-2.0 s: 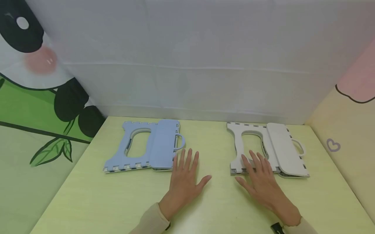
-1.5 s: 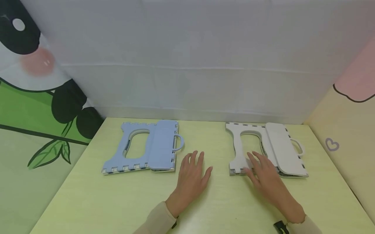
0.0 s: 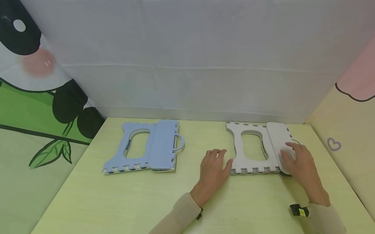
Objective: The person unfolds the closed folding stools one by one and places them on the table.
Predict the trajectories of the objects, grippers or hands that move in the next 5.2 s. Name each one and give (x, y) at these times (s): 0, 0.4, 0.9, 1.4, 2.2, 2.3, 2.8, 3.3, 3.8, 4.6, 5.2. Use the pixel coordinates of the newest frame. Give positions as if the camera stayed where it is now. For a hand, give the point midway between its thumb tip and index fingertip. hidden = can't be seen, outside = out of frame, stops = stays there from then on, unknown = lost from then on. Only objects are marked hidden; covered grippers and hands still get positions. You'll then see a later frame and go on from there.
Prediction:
left hand: (223, 155) (228, 155) (234, 156) (240, 157) (242, 163) (242, 163) (242, 165) (242, 166) (242, 168) (241, 171) (240, 172)
right hand: (279, 148) (288, 146) (298, 148) (300, 149) (297, 151) (297, 151) (298, 151) (300, 148) (302, 145) (303, 140) (303, 136)

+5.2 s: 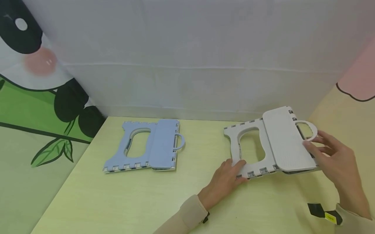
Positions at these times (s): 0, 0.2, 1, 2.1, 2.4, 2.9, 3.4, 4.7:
white and gray folding stool: (270, 142) (270, 142) (272, 141) (272, 140) (271, 139) (268, 138) (265, 137) (257, 138)
right hand: (303, 136) (304, 135) (305, 136) (297, 131) (295, 129) (288, 124) (279, 122) (262, 121)

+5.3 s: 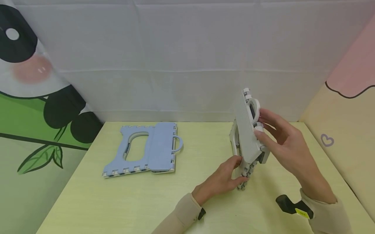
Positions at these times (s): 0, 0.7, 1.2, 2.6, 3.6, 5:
right hand: (251, 123) (261, 132) (259, 146) (246, 158) (244, 162) (250, 162)

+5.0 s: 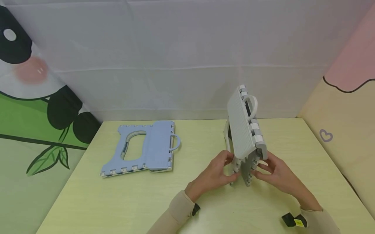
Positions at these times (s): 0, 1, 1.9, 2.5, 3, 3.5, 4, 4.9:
left hand: (231, 167) (226, 164) (224, 163) stops
right hand: (247, 159) (251, 159) (255, 157) (258, 157) (261, 157) stops

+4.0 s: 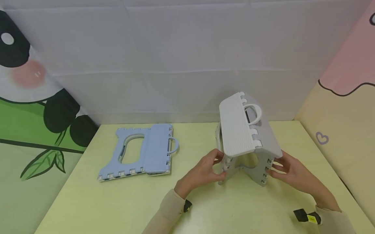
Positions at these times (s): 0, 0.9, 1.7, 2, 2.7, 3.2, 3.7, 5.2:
left hand: (220, 165) (219, 165) (216, 158) (215, 154) (215, 144) (226, 147) (233, 151) (233, 151)
right hand: (260, 160) (260, 160) (265, 158) (269, 157) (279, 143) (273, 144) (260, 148) (262, 149)

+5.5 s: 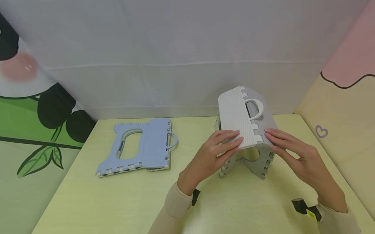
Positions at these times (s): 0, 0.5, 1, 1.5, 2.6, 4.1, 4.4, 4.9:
white and gray folding stool: (247, 131) (248, 131) (248, 131) (248, 132) (250, 132) (266, 129) stops
left hand: (234, 146) (234, 144) (234, 145) (233, 145) (235, 144) (255, 141) stops
right hand: (265, 144) (265, 143) (263, 143) (259, 144) (262, 143) (284, 141) stops

